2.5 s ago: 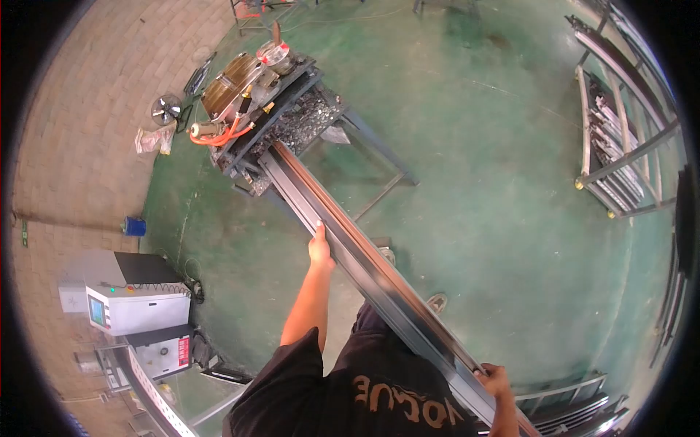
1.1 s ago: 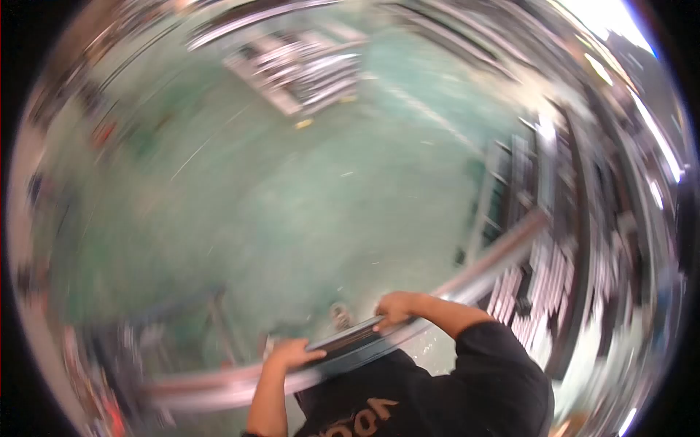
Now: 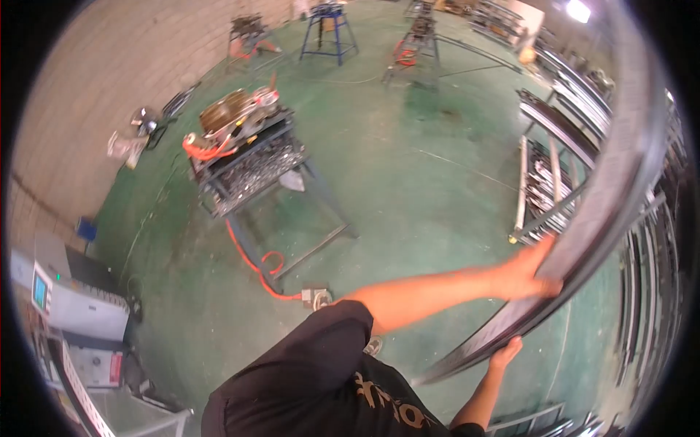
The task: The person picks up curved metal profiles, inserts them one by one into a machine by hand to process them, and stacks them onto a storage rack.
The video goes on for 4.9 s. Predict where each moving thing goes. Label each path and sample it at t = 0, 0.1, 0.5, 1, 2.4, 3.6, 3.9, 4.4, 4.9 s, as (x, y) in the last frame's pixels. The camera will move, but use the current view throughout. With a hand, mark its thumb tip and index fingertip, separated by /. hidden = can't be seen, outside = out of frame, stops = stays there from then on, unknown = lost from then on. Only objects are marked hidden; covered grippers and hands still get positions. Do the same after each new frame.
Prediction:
long gray and brown metal profile: (560, 279) (508, 215) (349, 260) (333, 282) (317, 270) (329, 275) (336, 286) (335, 303) (327, 303)
left hand: (550, 281)/(552, 241) (499, 183)/(478, 157) (326, 244)/(321, 254) (294, 237)/(295, 247) (283, 229)/(288, 236) (276, 212)/(285, 219) (275, 213)/(279, 223) (270, 237)/(277, 245) (268, 236)/(275, 244)
right hand: (516, 338)/(511, 335) (487, 344)/(491, 343) (449, 371)/(458, 379) (423, 360)/(434, 365) (406, 349)/(421, 359) (408, 348)/(420, 358) (411, 351)/(422, 361) (416, 367)/(428, 374) (409, 368)/(422, 376)

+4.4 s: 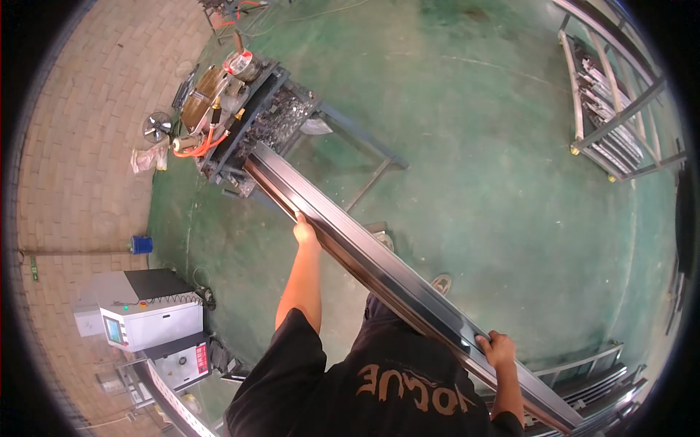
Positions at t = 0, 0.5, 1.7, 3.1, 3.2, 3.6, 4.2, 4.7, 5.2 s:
long gray and brown metal profile: (383, 275) (374, 277) (350, 266) (464, 300) (493, 309) (553, 299) (572, 348) (581, 353) (577, 375)
left hand: (297, 212)/(309, 216) (294, 212)/(306, 215) (278, 201)/(290, 208) (352, 197)/(376, 192) (371, 173)/(389, 170) (535, 207)/(545, 210) (675, 238)/(664, 233) (638, 324)/(630, 329) (591, 340)/(588, 339)
right hand: (478, 339)/(491, 344) (471, 340)/(485, 346) (445, 340)/(461, 344) (515, 342)/(523, 353) (531, 339)/(536, 348) (574, 307)/(576, 316) (584, 371)/(577, 380) (579, 388)/(567, 396) (574, 385)/(563, 392)

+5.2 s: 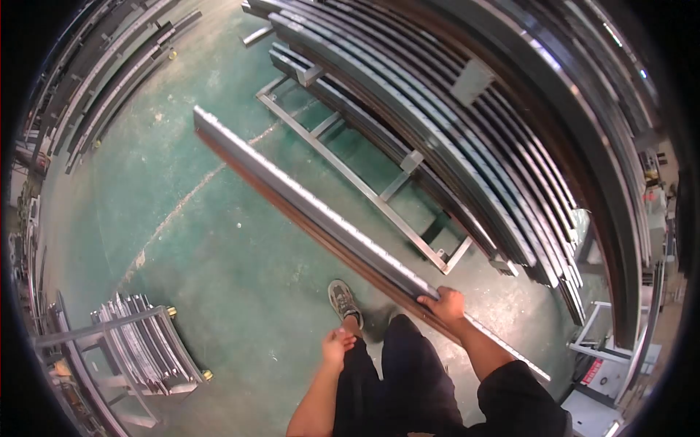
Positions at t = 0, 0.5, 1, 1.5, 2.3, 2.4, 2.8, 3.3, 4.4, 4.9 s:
long gray and brown metal profile: (392, 273) (401, 192) (397, 160) (397, 160) (397, 160) (397, 160) (397, 160) (397, 160) hidden hidden
left hand: (342, 329)/(344, 329) (357, 285)/(353, 283) (365, 275)/(362, 274) (354, 288)/(354, 286) (345, 312)/(345, 311) (342, 320)/(344, 319) (288, 346)/(294, 339) unknown
right hand: (420, 299)/(439, 299) (416, 205)/(428, 205) (404, 200)/(411, 189) (447, 157)/(457, 143) (436, 141)/(432, 118) (437, 142)/(432, 117) (445, 324)/(451, 303) (480, 415)/(480, 412) (545, 416)/(539, 418) (567, 405)/(565, 406)

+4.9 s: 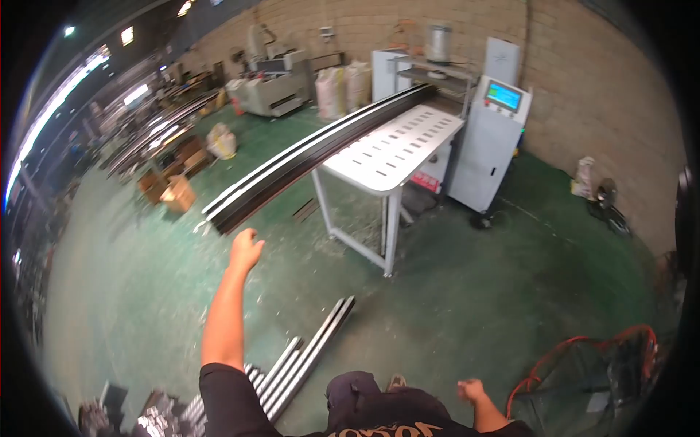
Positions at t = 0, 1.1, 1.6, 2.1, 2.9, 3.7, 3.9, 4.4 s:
long gray and brown metal profile: (326, 147) hidden hidden (476, 222) (545, 400) outside outside outside

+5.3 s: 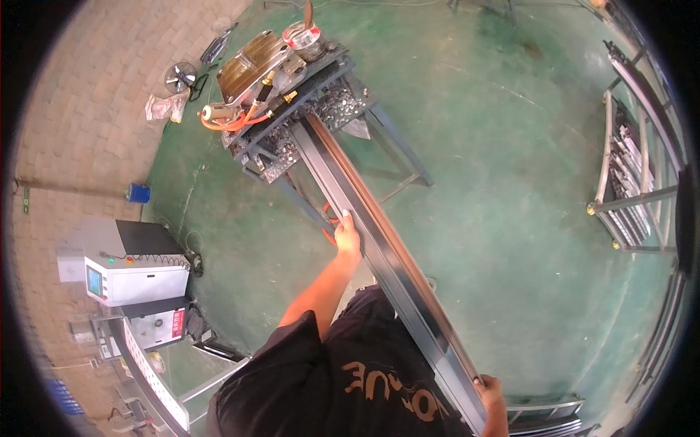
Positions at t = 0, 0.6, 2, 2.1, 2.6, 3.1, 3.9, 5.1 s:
long gray and brown metal profile: (392, 264) (386, 263) (381, 251) (384, 258) (397, 276) (384, 296) (367, 283) (389, 312)
left hand: (345, 211)/(355, 215) (342, 207)/(350, 213) (332, 188)/(339, 193) (326, 172)/(333, 180) (340, 197)/(347, 202) (318, 203)/(325, 207) (311, 193)/(319, 199) (416, 326)/(416, 302)
right hand: (474, 383)/(477, 382) (471, 381)/(476, 379) (469, 370)/(473, 374) (469, 370)/(475, 372) (480, 388)/(483, 389) (468, 396)/(477, 394) (451, 392)/(459, 391) (450, 387)/(458, 389)

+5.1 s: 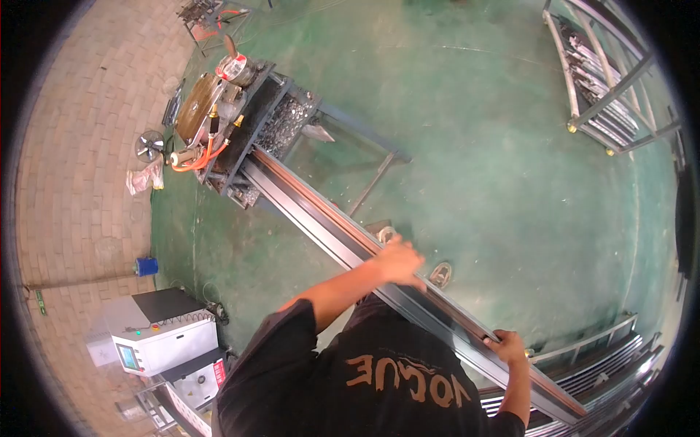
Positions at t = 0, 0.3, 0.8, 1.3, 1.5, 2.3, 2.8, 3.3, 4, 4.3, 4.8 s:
long gray and brown metal profile: (394, 284) (406, 291) (586, 350) (665, 249) (501, 131) (392, 239) (389, 243) (390, 247) (388, 249) (385, 246) (373, 233)
left hand: (423, 287)/(415, 264) (455, 319)/(441, 299) (539, 339)/(545, 301) (610, 371)/(649, 277) (209, 81)/(310, 1) (318, 199)/(326, 204) (311, 195)/(321, 202) (310, 198)/(325, 198) (330, 213)/(344, 211) (364, 240)/(374, 242) (362, 235)/(375, 242)
right hand: (485, 342)/(495, 341) (498, 351)/(506, 347) (608, 387)/(632, 371) (603, 316)/(599, 301) (560, 291)/(564, 281) (520, 322)/(532, 318) (510, 327)/(522, 325) (503, 327)/(516, 328) (497, 325)/(511, 324) (490, 318)/(506, 325) (490, 315)/(505, 318)

